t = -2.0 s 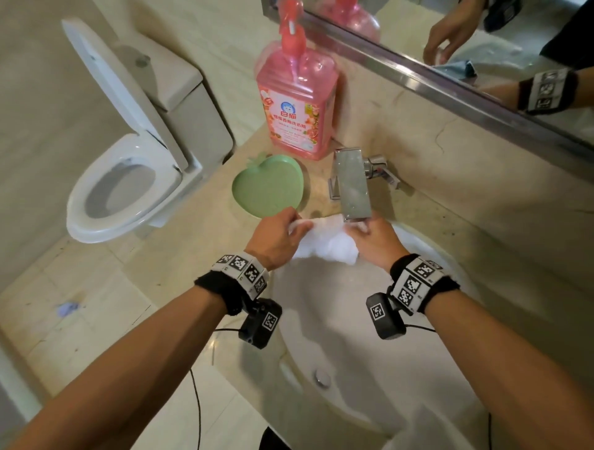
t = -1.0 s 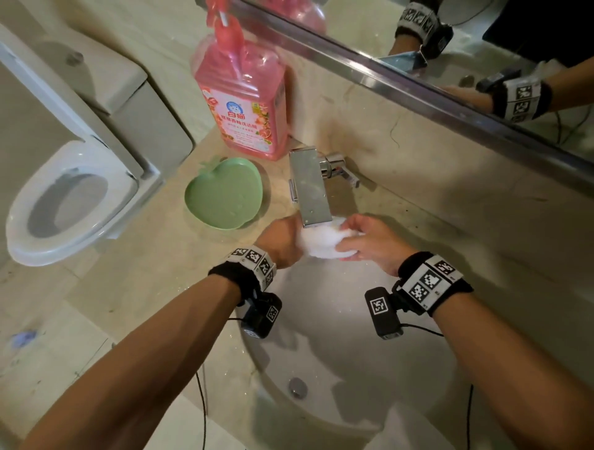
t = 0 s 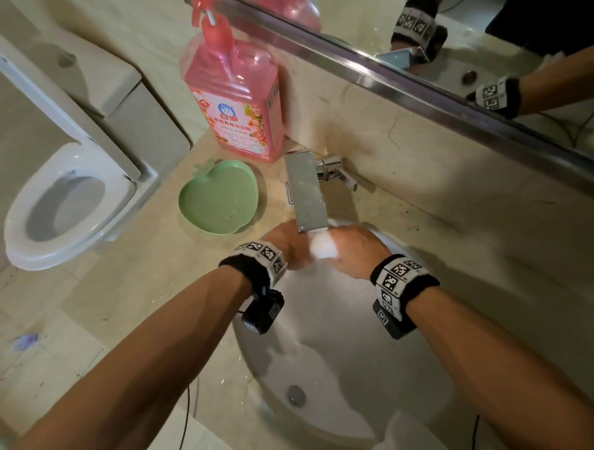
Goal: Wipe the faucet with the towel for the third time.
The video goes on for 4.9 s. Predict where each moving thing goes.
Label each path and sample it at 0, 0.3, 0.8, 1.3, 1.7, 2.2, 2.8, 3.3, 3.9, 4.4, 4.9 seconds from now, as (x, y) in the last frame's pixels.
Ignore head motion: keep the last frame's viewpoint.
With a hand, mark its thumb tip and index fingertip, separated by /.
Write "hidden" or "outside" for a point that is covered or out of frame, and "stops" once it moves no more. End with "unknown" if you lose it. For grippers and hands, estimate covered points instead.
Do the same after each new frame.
small white towel: (322, 244) (304, 246) (302, 245) (317, 249) (301, 249) (311, 251) (303, 253) (324, 246) (319, 245) (318, 241) (302, 243)
left hand: (306, 252)/(301, 238) (314, 252)/(294, 232) (295, 254)/(287, 248) (329, 254)/(317, 221) (307, 250)/(290, 231) (295, 229)/(279, 236) (290, 253)/(291, 229) (314, 253)/(319, 234) (313, 232)/(308, 234) (321, 248)/(319, 238) (306, 262)/(297, 239)
right hand: (325, 255)/(324, 237) (319, 249)/(302, 242) (310, 247)/(309, 228) (325, 249)/(327, 237) (310, 242)/(318, 241) (331, 237)/(331, 241) (317, 248)/(304, 230) (329, 258)/(330, 242) (320, 250)/(326, 252) (313, 252)/(317, 224) (306, 255)/(306, 217)

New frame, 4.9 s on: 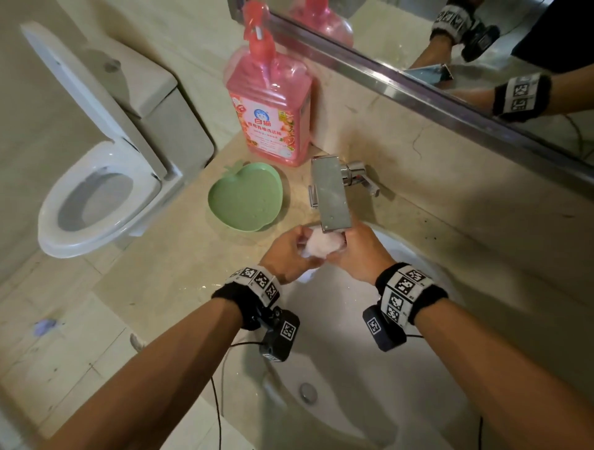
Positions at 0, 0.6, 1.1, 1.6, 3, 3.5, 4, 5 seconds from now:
small white towel: (322, 244) (340, 248) (323, 255) (330, 255) (339, 248) (341, 241) (315, 254) (338, 251)
left hand: (325, 263)/(317, 240) (341, 233)/(339, 231) (297, 246)/(307, 233) (317, 261)/(319, 244) (331, 242)/(325, 238) (350, 242)/(375, 233) (312, 255)/(305, 224) (342, 232)/(340, 241)
right hand: (325, 256)/(327, 220) (346, 255)/(358, 255) (348, 241)/(334, 241) (340, 264)/(328, 243) (339, 249)/(338, 251) (331, 258)/(338, 235) (320, 255)/(321, 250) (321, 258)/(337, 230)

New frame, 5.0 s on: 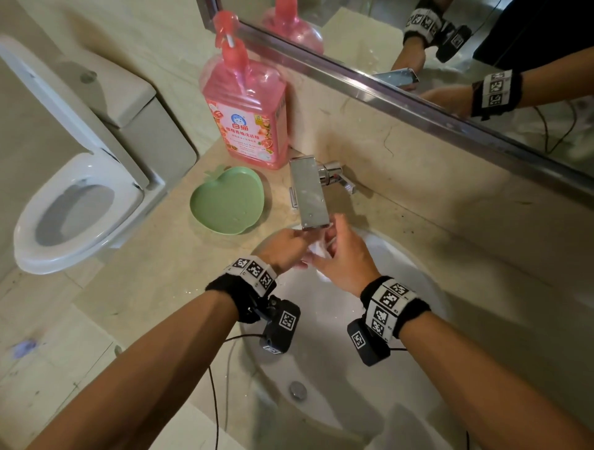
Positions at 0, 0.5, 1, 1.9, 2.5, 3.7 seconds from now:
small white towel: (319, 249) (309, 255) (340, 253) (297, 258) (293, 259) (325, 246)
left hand: (322, 230)/(321, 239) (303, 250)/(303, 244) (321, 231)/(321, 234) (243, 229)/(247, 243) (276, 235)/(277, 243) (307, 231)/(302, 227)
right hand: (304, 256)/(318, 228) (306, 243)/(311, 241) (349, 237)/(354, 232) (343, 237)/(351, 240) (304, 243)/(307, 237) (345, 231)/(341, 218)

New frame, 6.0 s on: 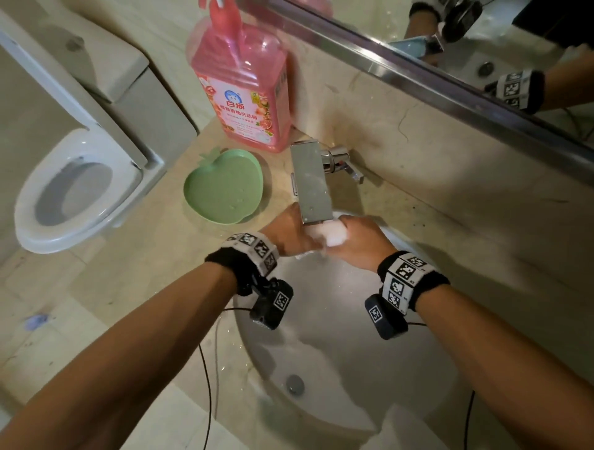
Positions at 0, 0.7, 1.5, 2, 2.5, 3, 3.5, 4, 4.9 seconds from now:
small white towel: (329, 233) (309, 239) (337, 242) (306, 250) (313, 246) (341, 232) (324, 239) (329, 236) (298, 243)
right hand: (320, 250)/(332, 236) (310, 250)/(311, 222) (334, 245)/(344, 215) (314, 234)/(318, 217) (331, 244)/(318, 221) (341, 246)/(354, 229) (323, 251)/(327, 245) (318, 254)/(322, 237) (298, 252)/(294, 234)

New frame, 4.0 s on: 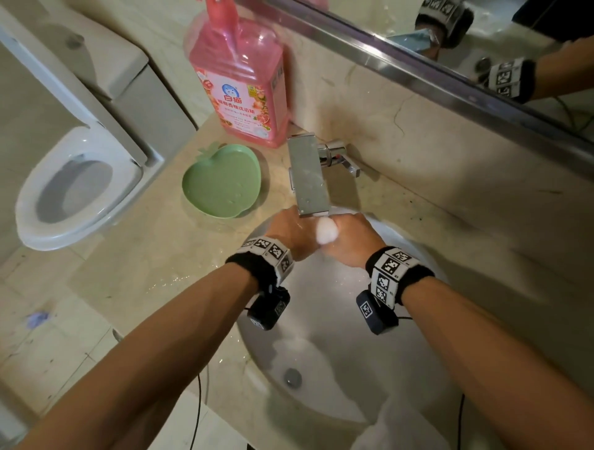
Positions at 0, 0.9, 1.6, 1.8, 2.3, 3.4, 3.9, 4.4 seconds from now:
small white towel: (326, 230) (295, 236) (328, 241) (318, 241) (310, 232) (326, 234) (320, 227) (300, 235)
left hand: (321, 235)/(317, 226) (290, 232)/(288, 214) (312, 217)/(303, 213) (303, 213)/(290, 216) (300, 239)/(295, 214) unknown
right hand: (315, 248)/(320, 231) (295, 245)/(291, 228) (331, 226)/(357, 230) (319, 223)/(335, 225) (322, 232)/(310, 211) (318, 242)/(333, 238) (313, 241)/(320, 226) (305, 242)/(306, 213)

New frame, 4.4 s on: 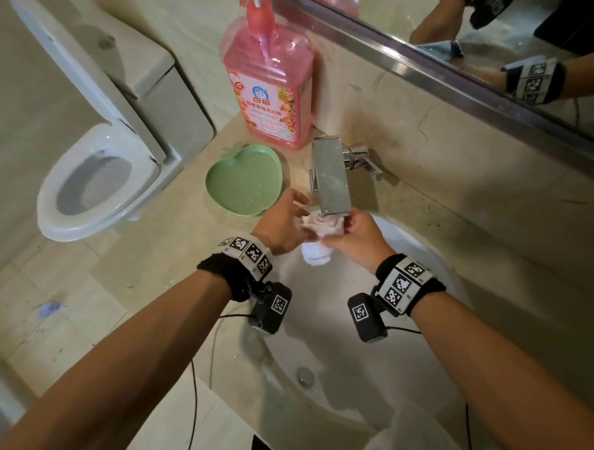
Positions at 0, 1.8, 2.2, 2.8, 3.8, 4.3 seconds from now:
small white towel: (319, 236) (346, 231) (349, 230) (345, 228) (326, 240) (339, 237)
left hand: (319, 238)/(312, 205) (335, 248)/(337, 233) unknown
right hand: (324, 243)/(325, 215) (347, 239)/(354, 222) (331, 254)/(341, 230) (334, 243)/(346, 230) (323, 243)/(317, 220) (344, 230)/(367, 220)

